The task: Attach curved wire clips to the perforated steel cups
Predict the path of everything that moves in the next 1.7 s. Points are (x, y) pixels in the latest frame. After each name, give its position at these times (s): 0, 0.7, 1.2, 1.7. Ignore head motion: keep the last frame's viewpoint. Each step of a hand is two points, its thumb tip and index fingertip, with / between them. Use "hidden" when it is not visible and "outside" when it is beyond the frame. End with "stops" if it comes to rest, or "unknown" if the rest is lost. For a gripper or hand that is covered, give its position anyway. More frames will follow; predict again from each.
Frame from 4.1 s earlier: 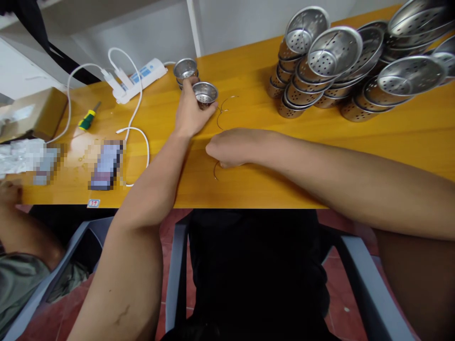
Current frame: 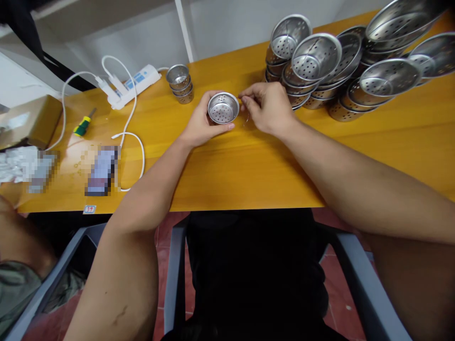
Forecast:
curved wire clip: (245, 104) (237, 106) (234, 110) (227, 115)
left hand: (230, 131)/(223, 97) (232, 138)/(230, 101) (235, 144)/(231, 104) (229, 133)/(230, 107)
right hand: (233, 97)/(238, 102) (224, 106)/(234, 107) (222, 109)/(232, 107) (222, 116)/(235, 113)

